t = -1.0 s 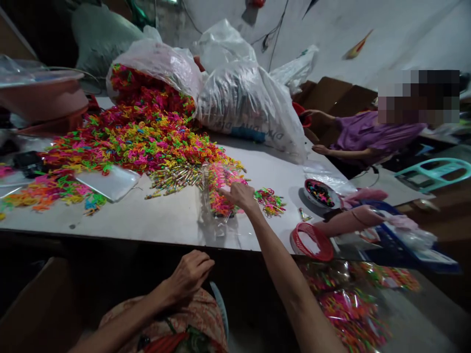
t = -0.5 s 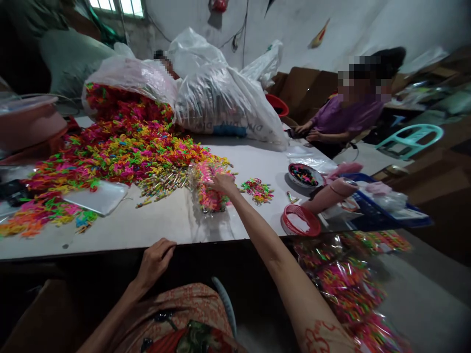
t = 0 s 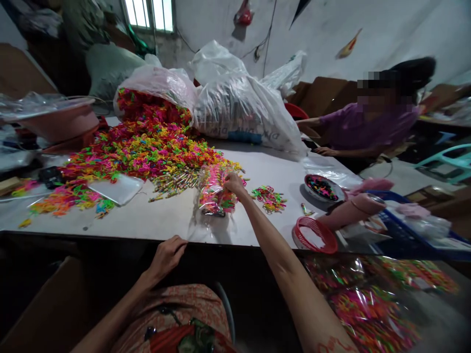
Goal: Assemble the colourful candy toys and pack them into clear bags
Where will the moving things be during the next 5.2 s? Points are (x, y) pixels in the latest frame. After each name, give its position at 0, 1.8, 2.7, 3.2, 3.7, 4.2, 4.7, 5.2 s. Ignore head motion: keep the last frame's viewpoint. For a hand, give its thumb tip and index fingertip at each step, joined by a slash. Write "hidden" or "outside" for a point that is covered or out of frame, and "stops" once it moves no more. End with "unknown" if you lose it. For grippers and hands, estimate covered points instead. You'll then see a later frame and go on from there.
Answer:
clear bag of colourful toys: (216, 192) (382, 326) (322, 251) hidden hidden hidden hidden hidden
left hand: (183, 245)/(188, 246) (203, 242)/(204, 245) (208, 191)/(215, 187) (193, 190)/(196, 183) (190, 197)/(192, 195) (184, 200)/(188, 198) (190, 196)/(195, 194) (189, 198)/(194, 199)
right hand: (226, 185)/(223, 183) (361, 291)/(352, 287) (236, 191)/(234, 189) (212, 191)/(212, 193) (208, 192)/(208, 193) (214, 193)/(207, 193) (199, 188)/(204, 192) (198, 192)/(197, 191)

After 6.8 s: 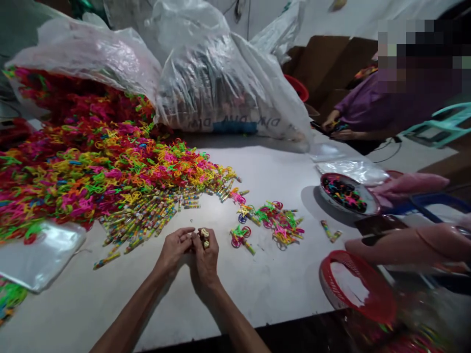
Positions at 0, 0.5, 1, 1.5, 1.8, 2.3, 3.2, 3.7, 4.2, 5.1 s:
bunch of candy sticks: (205, 237) (205, 226) (200, 225) (200, 225) (203, 228) (183, 273) (167, 289) (171, 288) (181, 288) (184, 281)
yellow-green toy bicycle: hidden hidden hidden hidden hidden (100, 265) (151, 284) (157, 288) (165, 289) (227, 229)
left hand: (198, 238)/(198, 232) (222, 184)/(225, 173) (156, 189)/(158, 186) (105, 237)/(118, 230) (104, 246)/(112, 242) (94, 265)/(95, 259) (138, 299)/(134, 297) (132, 314)/(136, 303) (152, 311)/(147, 308) (173, 251)/(175, 240)
right hand: (196, 231)/(198, 234) (200, 225)/(199, 223) (199, 226)/(198, 225) (195, 226)/(196, 221) (196, 231)/(197, 228) (165, 265)/(174, 260) (148, 291)/(157, 287) (150, 288)/(160, 287) (160, 289)/(173, 289) unknown

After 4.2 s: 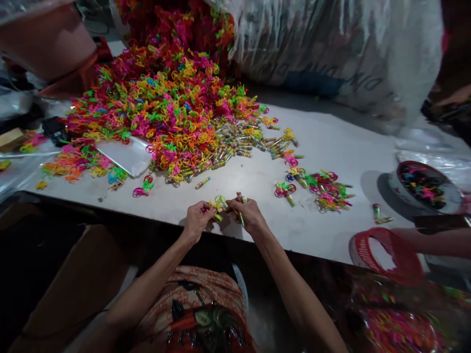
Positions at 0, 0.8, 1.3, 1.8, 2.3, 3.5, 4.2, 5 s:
bunch of candy sticks: (241, 206) (241, 204) (242, 203) (235, 203) (236, 204) (279, 216) (242, 195) (255, 202)
yellow-green toy bicycle: (219, 208) (278, 183) (278, 183) (278, 183) (278, 183) (278, 183) hidden hidden
yellow toy bicycle: hidden hidden (202, 164) (216, 200) (219, 203) (253, 205) (278, 181) (278, 181)
left hand: (221, 210)/(212, 211) (232, 183)/(233, 176) (210, 166)/(208, 162) (214, 201)/(211, 200) (219, 208)/(214, 206) (260, 209)/(252, 209) (180, 167)/(185, 168) (194, 162)/(195, 151)

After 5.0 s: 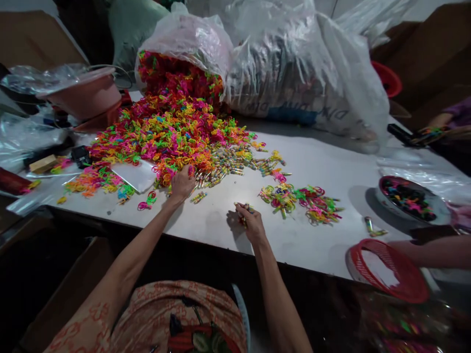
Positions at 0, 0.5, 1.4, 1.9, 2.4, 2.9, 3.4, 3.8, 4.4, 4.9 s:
bunch of candy sticks: (245, 212) (232, 208) (234, 212) (237, 215) (286, 204) (234, 213) (231, 208) (238, 202) (224, 198) (234, 190)
orange and pink toy bicycle: (191, 173) (213, 211) (216, 218) (220, 216) (261, 203) stops
toy bicycle with yellow frame: hidden hidden hidden hidden hidden (174, 187) (201, 196) (208, 207) (206, 198) (210, 209)
pink toy bicycle with red and yellow wheels: hidden hidden hidden hidden hidden hidden hidden (216, 206) (223, 224) (223, 224)
left hand: (191, 178)/(193, 169) (213, 210)/(212, 202) (218, 218)/(214, 213) (226, 217)/(221, 213) (183, 190)/(186, 190) (182, 187)/(178, 187) (204, 197)/(202, 197) (215, 213)/(213, 209) (212, 205)/(209, 201) (214, 214)/(212, 211)
right hand: (234, 204)/(235, 206) (219, 207)/(218, 206) (219, 214)/(221, 215) (225, 213)/(228, 215) (265, 193)/(267, 196) (226, 209)/(230, 205) (223, 204)/(229, 203) (228, 200)/(232, 199) (214, 198)/(216, 196) (226, 183)/(229, 188)

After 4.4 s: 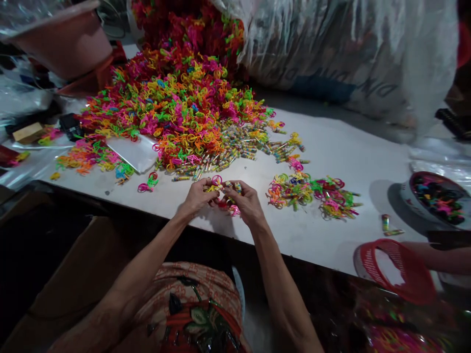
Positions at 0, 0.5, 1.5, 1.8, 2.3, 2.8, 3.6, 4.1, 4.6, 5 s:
bunch of candy sticks: (236, 187) (247, 178) (246, 188) (247, 190) (250, 194) (250, 201) (251, 213) (252, 213) (263, 219) hidden
toy bicycle with yellow frame: (214, 185) (219, 198) (227, 208) (227, 210) (234, 212) hidden hidden hidden hidden hidden
pink toy bicycle with red and yellow wheels: (231, 208) (231, 208) (231, 208) (231, 208) (231, 208) (214, 213) (230, 209) (229, 214) (237, 216) (279, 200)
left hand: (221, 194)/(217, 189) (223, 205)/(221, 201) (236, 218)/(234, 211) (237, 218)/(233, 212) (248, 221)/(245, 217) (209, 209)/(216, 208) (233, 210)/(227, 210) (233, 211)/(226, 213) (239, 209)/(233, 212) (237, 212)/(244, 207)
right hand: (225, 187)/(227, 184) (239, 170)/(241, 175) (237, 182)/(240, 184) (239, 186)/(241, 185) (242, 193)/(243, 190) unknown

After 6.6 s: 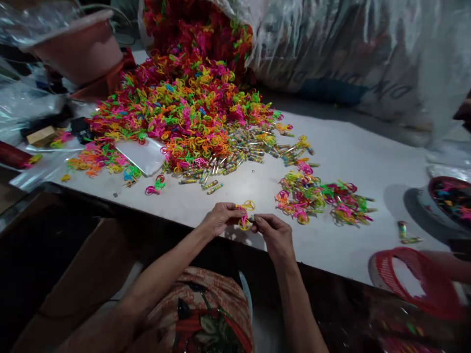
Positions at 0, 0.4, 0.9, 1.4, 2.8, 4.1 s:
pink toy bicycle with yellow wheels: (245, 215) (243, 218) (279, 202) stops
green toy bicycle with pink wheels: hidden hidden hidden hidden (218, 201) (223, 210)
single candy stick: hidden hidden (212, 187) (212, 176) (224, 201) (224, 209)
left hand: (249, 215)/(242, 213) (246, 218)/(237, 216) (212, 194)/(216, 189) (193, 162)/(199, 158) (222, 202)/(219, 203) (225, 209)/(221, 206)
right hand: (252, 216)/(252, 216) (249, 219)/(249, 220) (283, 193)/(285, 194) (211, 183)/(212, 176) (226, 199)/(229, 197) (230, 210)/(232, 207)

